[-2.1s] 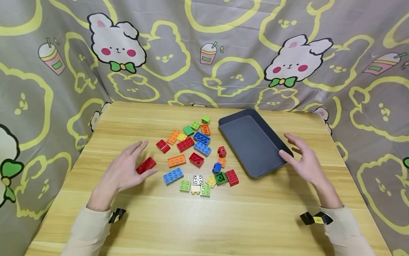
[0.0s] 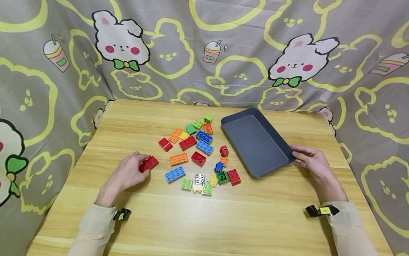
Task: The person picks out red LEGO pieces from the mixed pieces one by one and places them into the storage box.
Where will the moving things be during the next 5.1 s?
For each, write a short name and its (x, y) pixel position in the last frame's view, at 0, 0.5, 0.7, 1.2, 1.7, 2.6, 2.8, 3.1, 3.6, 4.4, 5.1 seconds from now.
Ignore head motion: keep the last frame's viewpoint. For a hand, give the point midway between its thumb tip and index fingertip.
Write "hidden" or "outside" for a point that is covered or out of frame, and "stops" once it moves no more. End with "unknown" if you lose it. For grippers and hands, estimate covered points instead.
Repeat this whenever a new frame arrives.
long red LEGO brick: (149, 164) (151, 159) (153, 156) (161, 144) (186, 141) (217, 129) (221, 127) (226, 125) (233, 122) (240, 121) (242, 125)
left hand: (147, 165) (150, 160) (153, 156) (162, 145) (187, 141) (219, 129) (223, 127) (229, 125) (235, 122) (242, 120) (241, 127)

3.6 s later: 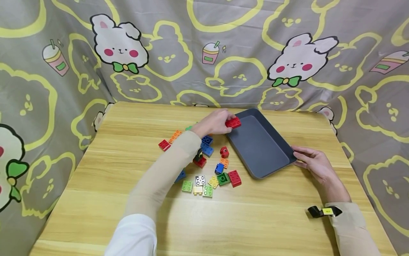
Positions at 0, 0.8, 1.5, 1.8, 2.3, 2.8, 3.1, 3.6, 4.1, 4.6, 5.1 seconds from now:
long red LEGO brick: (233, 123) (240, 121) (242, 126) stops
left hand: (235, 123) (241, 121) (241, 127) (242, 127) (243, 121) (227, 118) (205, 118) (177, 132) (168, 140) (169, 147) (167, 149)

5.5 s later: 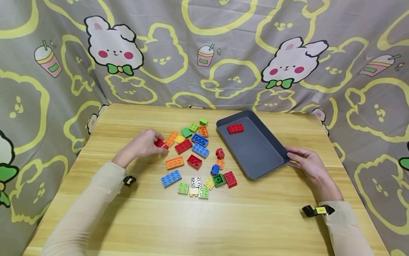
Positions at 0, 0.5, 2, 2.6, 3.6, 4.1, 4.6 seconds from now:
small red LEGO brick: (161, 145) (167, 137) (213, 130) (229, 133) (240, 141) stops
left hand: (164, 147) (171, 139) (218, 133) (234, 134) (245, 142) (246, 144) (242, 134)

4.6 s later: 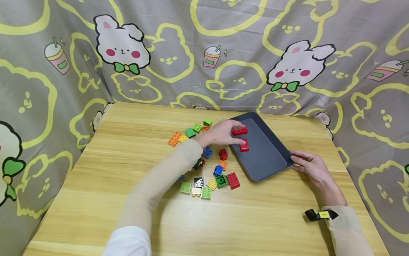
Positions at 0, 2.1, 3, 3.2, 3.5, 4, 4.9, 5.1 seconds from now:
long red LEGO brick: hidden (187, 145) (186, 145) (186, 145) (189, 140) (205, 131) (241, 134) (248, 136)
left hand: (246, 135) (186, 147) (185, 148) (185, 147) (188, 143) (205, 133) (242, 137) (248, 139)

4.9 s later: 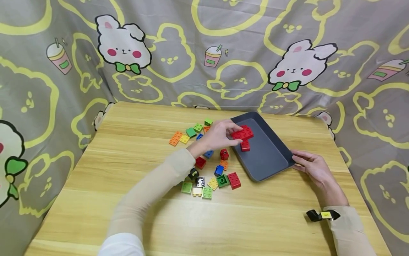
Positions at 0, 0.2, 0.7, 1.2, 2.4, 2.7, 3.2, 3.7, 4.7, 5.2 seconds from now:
long red LEGO brick: (242, 134) (249, 136) (262, 138) (269, 140) (264, 142) stops
left hand: (243, 137) (249, 138) (263, 140) (271, 140) (265, 139) (266, 140) (271, 133) (265, 132) (222, 144) (205, 154)

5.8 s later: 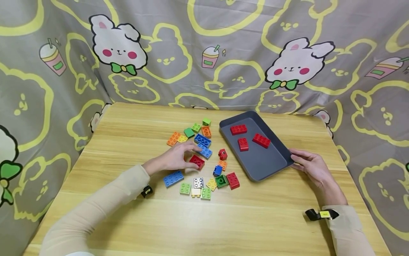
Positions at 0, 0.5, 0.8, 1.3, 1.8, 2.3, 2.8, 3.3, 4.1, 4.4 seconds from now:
short red LEGO brick: (197, 163) (197, 163) (198, 163) (203, 159) (215, 161) (227, 157) (241, 154) (249, 153) (252, 158) (250, 159)
left hand: (200, 160) (200, 164) (200, 165) (205, 163) (217, 163) (230, 159) (245, 156) (254, 156) (256, 161) (254, 162)

